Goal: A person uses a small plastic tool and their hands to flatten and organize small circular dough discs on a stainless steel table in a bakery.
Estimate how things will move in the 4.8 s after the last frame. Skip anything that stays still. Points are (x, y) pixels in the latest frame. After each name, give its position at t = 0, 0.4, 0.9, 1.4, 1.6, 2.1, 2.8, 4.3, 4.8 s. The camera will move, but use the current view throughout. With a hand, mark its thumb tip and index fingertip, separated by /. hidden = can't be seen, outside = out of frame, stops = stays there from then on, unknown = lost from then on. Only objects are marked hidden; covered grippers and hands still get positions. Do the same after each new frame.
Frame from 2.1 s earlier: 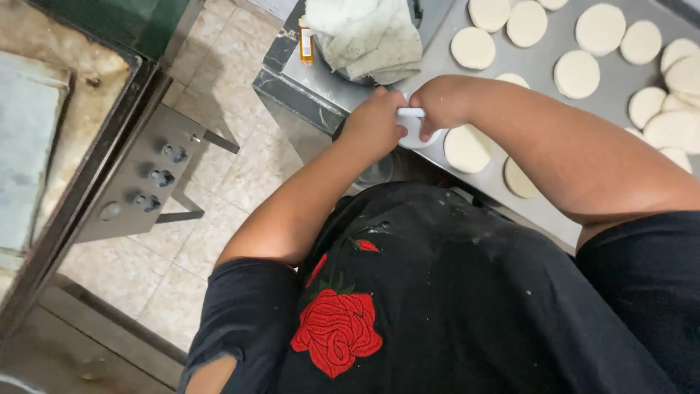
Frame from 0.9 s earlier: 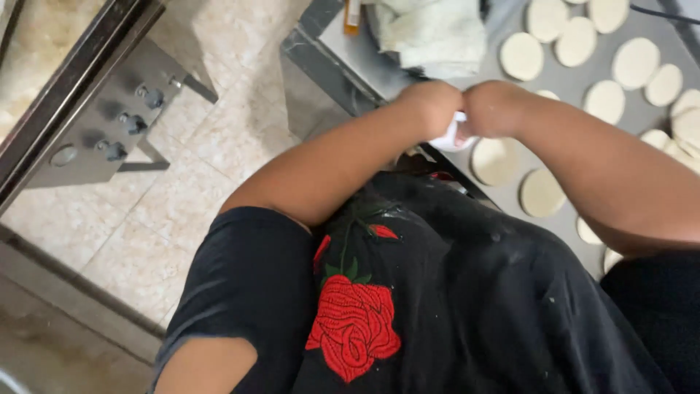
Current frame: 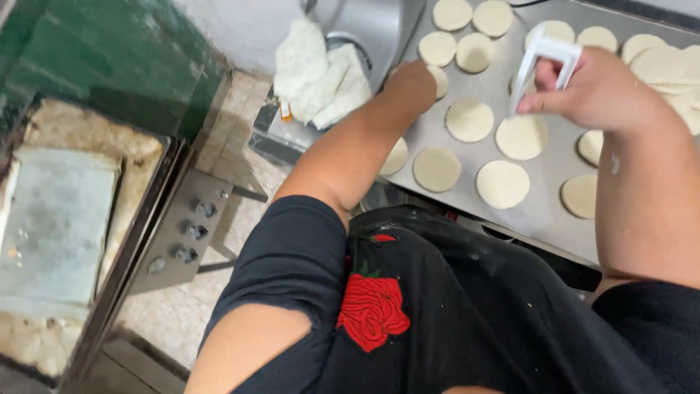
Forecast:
white plastic dough press: (544, 68) (570, 85) (442, 94) (429, 110) (432, 118) (430, 132) (559, 24) (515, 50) (486, 63)
round dough disc: (434, 82) (433, 82) (425, 107) stops
round dough disc: (437, 48) (437, 48) (437, 48) (437, 48) (437, 48) (437, 48) (439, 54) (431, 71) (431, 71)
left hand: (432, 92)/(420, 66) (421, 85)/(417, 81) (409, 78)/(421, 71) (419, 97)/(418, 92) (423, 84)/(418, 83) (417, 79)/(418, 95) (465, 28)/(455, 17) (479, 56)/(494, 49) (474, 61)/(484, 46)
right hand: (519, 110)/(564, 91) (545, 122)/(597, 107) (449, 118)/(464, 107) (431, 123)/(438, 102) (429, 126)/(435, 108) (421, 138)/(425, 123) (548, 56)/(555, 36) (516, 71)/(522, 60) (489, 79)/(489, 57)

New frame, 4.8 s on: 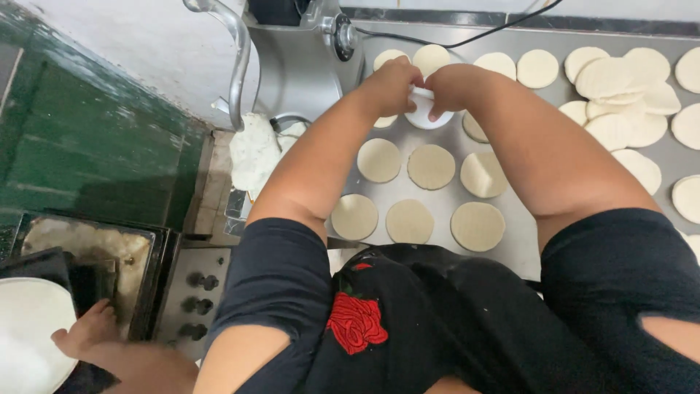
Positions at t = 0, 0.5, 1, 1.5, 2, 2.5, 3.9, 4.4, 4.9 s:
white plastic dough press: (427, 106) (428, 115) (427, 120) (426, 105) (480, 26) (436, 57) (434, 72) stops
left hand: (413, 107)/(421, 91) (419, 115)/(420, 104) (418, 104)/(415, 97) (420, 109)/(417, 92) (428, 25)/(415, 35) (407, 39)/(404, 42) (438, 82)/(430, 67) unknown
right hand: (432, 121)/(429, 98) (430, 127)/(435, 109) (426, 127)/(433, 112) (430, 121)/(431, 98) (482, 48)/(494, 30) (444, 75)/(448, 60) (440, 83)/(443, 65) (436, 79)/(430, 74) (425, 75)/(426, 60)

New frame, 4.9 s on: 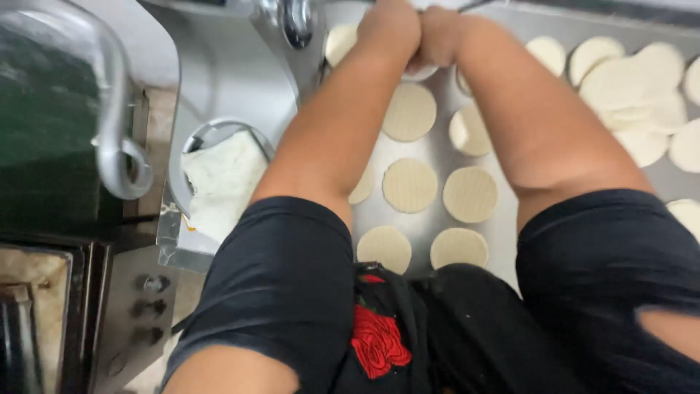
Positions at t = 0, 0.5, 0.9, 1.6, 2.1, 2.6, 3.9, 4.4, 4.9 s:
white plastic dough press: (419, 69) (423, 38) (483, 71) (375, 143) (349, 144) (354, 145) (356, 138) (439, 68) outside
round dough disc: (349, 121) (349, 121) (348, 133) (333, 154) stops
left hand: (405, 52)/(400, 35) (344, 93)/(340, 73) (348, 130)/(351, 95) (325, 121)/(331, 112) (319, 151)/(324, 133) (328, 148)/(339, 135) (350, 118)/(346, 116) (347, 61)/(363, 41) (338, 77)/(329, 46)
right hand: (405, 75)/(406, 51) (419, 58)/(428, 46) (479, 103)/(506, 91) (386, 165)/(390, 139) (353, 159)/(346, 136) (372, 158)/(355, 134) (366, 159)/(364, 122) (449, 119)/(475, 93) outside

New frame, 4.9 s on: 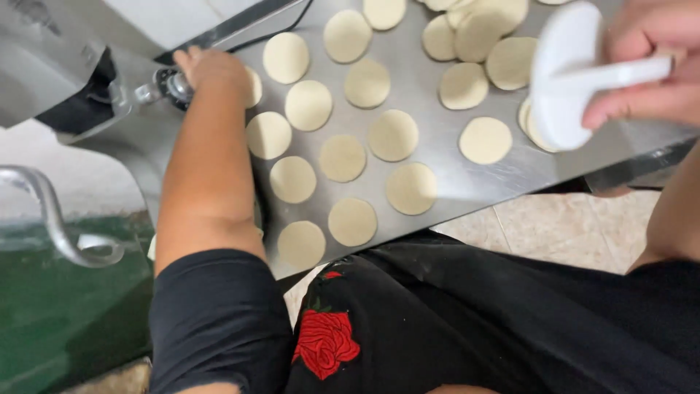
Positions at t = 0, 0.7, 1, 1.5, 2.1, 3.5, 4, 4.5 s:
white plastic dough press: (580, 74) outside outside outside outside (599, 127) (572, 139) (542, 148)
small stack of dough discs: (536, 123) (536, 123) (536, 123) (535, 124) (677, 66) (646, 44) (646, 44) hidden
left hand: (242, 80)/(227, 65) (453, 194)/(456, 178) (520, 145)/(516, 121) (544, 135)/(542, 95) (687, 64)/outside (608, 114)/(616, 96) (555, 142)/(553, 123) (584, 124)/(572, 121)
right hand: (586, 124)/(622, 88) (683, 237)/(691, 208) outside outside outside (640, 126)/(630, 102) (602, 152)/(605, 130) (603, 166)/(606, 147)

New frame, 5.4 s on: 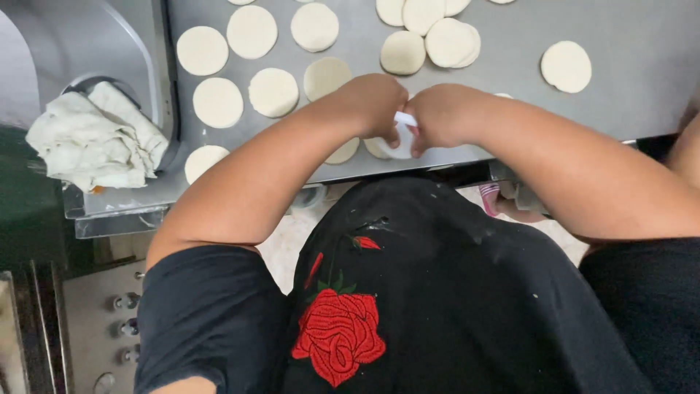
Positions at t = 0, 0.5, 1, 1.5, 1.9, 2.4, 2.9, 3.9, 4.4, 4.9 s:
white plastic dough press: (402, 134) (393, 150) (394, 146) (394, 141) (499, 129) (560, 204) (602, 198) (593, 178) (428, 125) (416, 149)
round dough disc: (378, 147) (378, 147) (378, 147) (378, 147) (378, 147) (403, 144) (591, 118) (575, 103) (575, 103) hidden
round dough disc: (450, 43) (450, 43) (450, 43) (450, 43) (450, 43) (450, 43) (450, 43) (443, 98) hidden hidden
left hand: (397, 146)/(397, 119) (382, 160)/(388, 137) (370, 149)/(378, 130) (378, 150)/(385, 127) (398, 102)/(395, 79) (388, 146)/(384, 125) (574, 112)/(576, 92) (444, 105)/(438, 82) (426, 132)/(425, 104) (409, 136)/(404, 123)
right hand: (417, 157)/(424, 138) (403, 163)/(416, 149) (398, 156)/(404, 152) (408, 146)/(416, 134) (485, 168)/(516, 156) (534, 229)/(575, 229) (572, 223)/(610, 223) (566, 207)/(605, 201) (437, 155)/(454, 141) (422, 157)/(435, 149)

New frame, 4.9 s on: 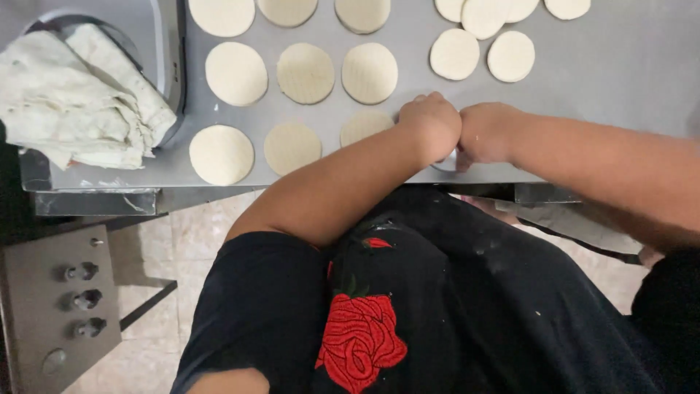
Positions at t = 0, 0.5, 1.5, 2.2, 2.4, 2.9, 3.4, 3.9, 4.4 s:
white plastic dough press: (448, 160) (445, 159) (560, 152) (625, 209) (620, 206) (602, 191) (591, 208) (618, 217) (529, 158)
round dough disc: hidden hidden (547, 146) (614, 111) stops
round dough disc: (511, 56) (511, 56) (511, 56) (511, 56) (504, 57) (507, 115) (580, 98) stops
round dough disc: (485, 14) (485, 14) (485, 14) (485, 14) (485, 14) (485, 14) (485, 14) (514, 19) (479, 141)
left hand: (446, 146)/(441, 130) (453, 128)/(438, 126) (564, 137)/(540, 133) (608, 70)/(605, 60) (519, 44)/(520, 29) (512, 121)/(504, 96) (547, 56)/(541, 28) (507, 30)/(505, 7) (479, 104)/(478, 82)
right hand: (453, 168)/(467, 162) (455, 167)/(467, 150) (529, 178)/(563, 178) (595, 212)/(626, 207) (590, 209)/(614, 210) (573, 211)/(606, 217) (560, 227)/(595, 235) (581, 231)/(611, 241) (515, 183)/(540, 175)

